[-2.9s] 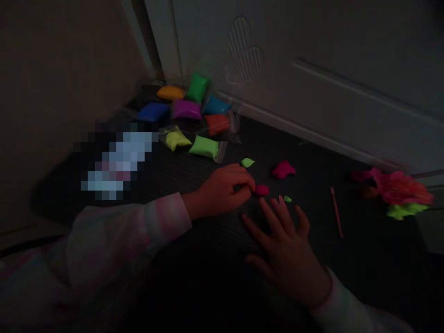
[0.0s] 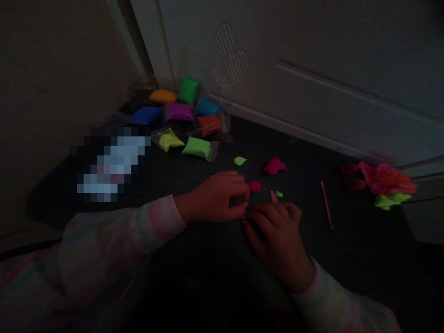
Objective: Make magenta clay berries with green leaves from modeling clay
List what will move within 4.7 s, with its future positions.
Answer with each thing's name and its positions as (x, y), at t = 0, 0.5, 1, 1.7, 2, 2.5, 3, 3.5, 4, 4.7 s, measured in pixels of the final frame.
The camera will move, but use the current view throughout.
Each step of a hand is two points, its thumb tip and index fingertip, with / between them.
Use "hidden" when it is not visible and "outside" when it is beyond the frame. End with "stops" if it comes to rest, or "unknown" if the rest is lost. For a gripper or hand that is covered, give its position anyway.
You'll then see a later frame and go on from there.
pink plastic clay knife: (273, 197) (273, 197) (273, 197) (273, 197) (273, 197) (273, 197) (278, 205) (276, 200) (282, 195) (247, 219)
light green clay lump: (240, 161) (240, 161) (240, 161) (254, 161) (272, 187) (252, 175) (238, 163) hidden hidden hidden
small green clay scrap: (279, 194) (279, 194) (277, 194) (283, 183) hidden hidden hidden hidden hidden hidden
left hand: (247, 204)/(244, 205) (243, 224)/(241, 216) (246, 221)/(241, 217) (254, 168)/(257, 159) (269, 200)/(283, 181) (265, 182)/(264, 181) (239, 159)/(248, 152) (247, 158)/(238, 168) (242, 159)/(251, 154) (243, 174)/(252, 165)
right hand: (245, 222)/(244, 218) (266, 215)/(264, 207) (279, 200)/(277, 197) (282, 189)/(283, 185) (275, 194)/(279, 192) (290, 196)/(283, 184) (274, 206)/(276, 202) (277, 201)/(277, 204) (280, 195)/(282, 196) (252, 230)/(245, 221)

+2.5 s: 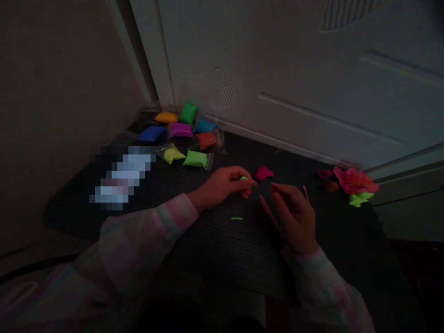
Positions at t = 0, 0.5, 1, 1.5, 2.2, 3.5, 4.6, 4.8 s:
pink plastic clay knife: (271, 216) (269, 207) (267, 202) (271, 197) (241, 219) (249, 208) (248, 213) (247, 213)
light green clay lump: (243, 179) (232, 171) hidden hidden hidden (234, 173) stops
left hand: (255, 185)/(254, 184) (233, 168)/(240, 162) (239, 167)/(232, 176) (235, 168)/(243, 163) (238, 181)/(245, 173) (237, 214)/(233, 215) (236, 207)/(235, 209) (236, 206)/(235, 209)
right hand: (275, 196)/(269, 186) (265, 208)/(267, 204) (268, 203)/(268, 205) (269, 197)/(271, 199) (247, 229)/(241, 221) (255, 224)/(249, 212) (255, 225)/(245, 216) (255, 225)/(244, 216)

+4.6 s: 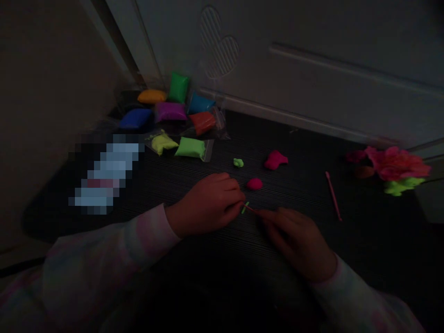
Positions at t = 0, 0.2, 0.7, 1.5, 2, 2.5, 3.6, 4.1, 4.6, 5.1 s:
pink plastic clay knife: (257, 212) (256, 212) (256, 211) (255, 210) (256, 215) (257, 212) (276, 206) (283, 197) (280, 192) (272, 185)
left hand: (242, 205)/(241, 205) (242, 204)/(241, 206) (238, 204)/(242, 205) (236, 199)/(242, 198) (248, 219)/(238, 211) (243, 213)/(238, 211) stops
right hand: (266, 225)/(253, 213) (266, 225)/(252, 213) (264, 224)/(252, 213) (263, 225)/(251, 213) (262, 226)/(251, 217) (262, 223)/(250, 214) (285, 213)/(277, 207) (290, 204)/(284, 198) (291, 197)/(291, 191) (263, 208)/(265, 199)

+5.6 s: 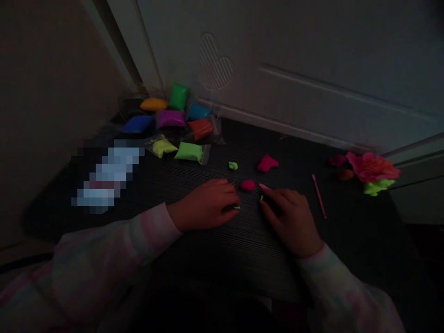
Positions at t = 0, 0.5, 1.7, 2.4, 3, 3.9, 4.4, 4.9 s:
magenta clay ball: (248, 186) (248, 186) (260, 197) (260, 195) (255, 195) (255, 193) (255, 191) (252, 192)
left hand: (237, 212)/(237, 209) (243, 191)/(242, 183) (248, 201)/(254, 194) (248, 198)/(250, 194) (252, 204)/(253, 190) (252, 203)/(256, 184) (250, 196)/(253, 182) (252, 200)/(256, 183)
right hand: (262, 204)/(261, 188) (253, 196)/(256, 181) (256, 206)/(262, 193) (257, 203)/(261, 191) (255, 207)/(261, 190) (254, 208)/(262, 182) (259, 202)/(262, 182) (250, 209)/(257, 188)

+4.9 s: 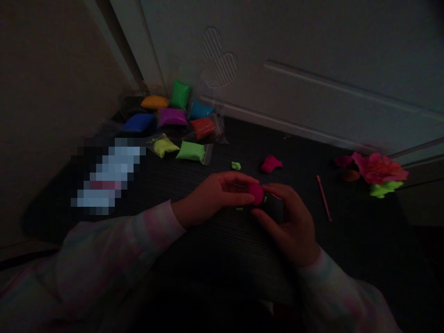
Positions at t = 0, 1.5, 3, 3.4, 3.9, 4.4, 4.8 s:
magenta clay ball: (256, 193) (263, 197) (260, 193) (239, 172) (242, 183) stops
left hand: (256, 202)/(260, 184) (258, 204)/(265, 188) (251, 181)/(259, 182) (240, 173)/(245, 165) (243, 184)/(243, 180) stops
right hand: (254, 211)/(261, 190) (258, 208)/(263, 193) (252, 201)/(261, 192) (255, 202)/(252, 198) (240, 215)/(246, 215) (244, 236)/(240, 210) (243, 238)/(241, 211)

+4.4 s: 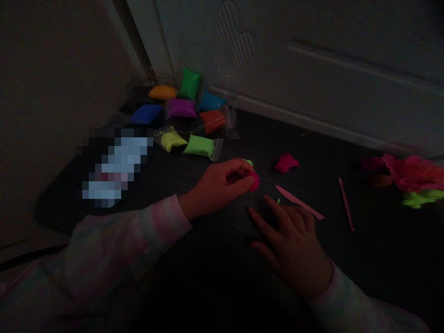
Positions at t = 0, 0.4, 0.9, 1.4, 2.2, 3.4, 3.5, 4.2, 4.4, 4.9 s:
right hand: (253, 240)/(250, 212) (251, 241)/(250, 212) (250, 242)/(252, 212) (250, 238)/(251, 211) (262, 211)/(254, 202) (254, 221)/(257, 215) (261, 216)/(262, 211) (255, 229)/(253, 224) (252, 221)/(258, 219) (252, 218)/(254, 216)

